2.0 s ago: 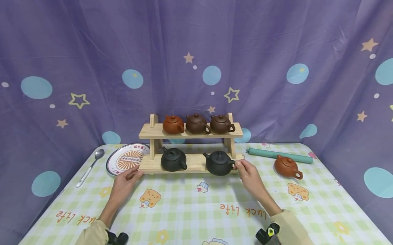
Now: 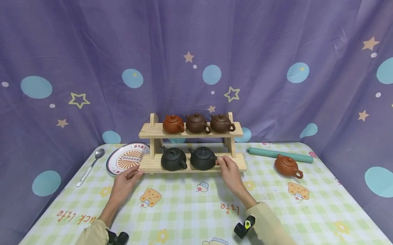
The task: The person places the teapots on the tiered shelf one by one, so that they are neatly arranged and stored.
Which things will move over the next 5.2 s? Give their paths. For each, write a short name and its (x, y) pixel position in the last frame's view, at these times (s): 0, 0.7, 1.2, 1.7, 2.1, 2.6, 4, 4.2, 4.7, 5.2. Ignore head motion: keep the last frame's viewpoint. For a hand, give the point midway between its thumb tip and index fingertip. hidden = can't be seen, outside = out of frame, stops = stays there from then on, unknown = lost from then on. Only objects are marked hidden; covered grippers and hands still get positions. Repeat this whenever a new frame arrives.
right hand: (213, 160) (210, 161) (208, 161) (208, 160) (208, 160) (214, 159) (256, 165) (263, 166) (281, 167) (295, 169)

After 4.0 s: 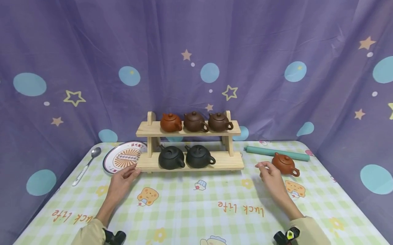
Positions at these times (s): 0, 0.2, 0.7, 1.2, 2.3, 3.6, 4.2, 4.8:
right hand: (253, 164) (260, 164) (278, 165) (292, 167) (298, 168) (290, 171) stops

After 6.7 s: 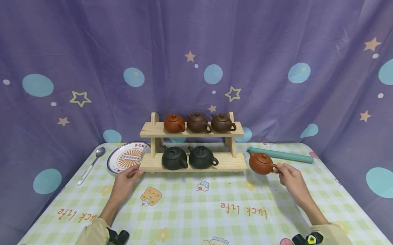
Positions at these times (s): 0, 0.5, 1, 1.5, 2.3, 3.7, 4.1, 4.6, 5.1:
reddish-brown clay teapot: (261, 163) (254, 162) (247, 161) (241, 160) (234, 159) (228, 158) stops
right hand: (272, 167) (264, 165) (257, 164) (251, 163) (243, 162) (237, 160) stops

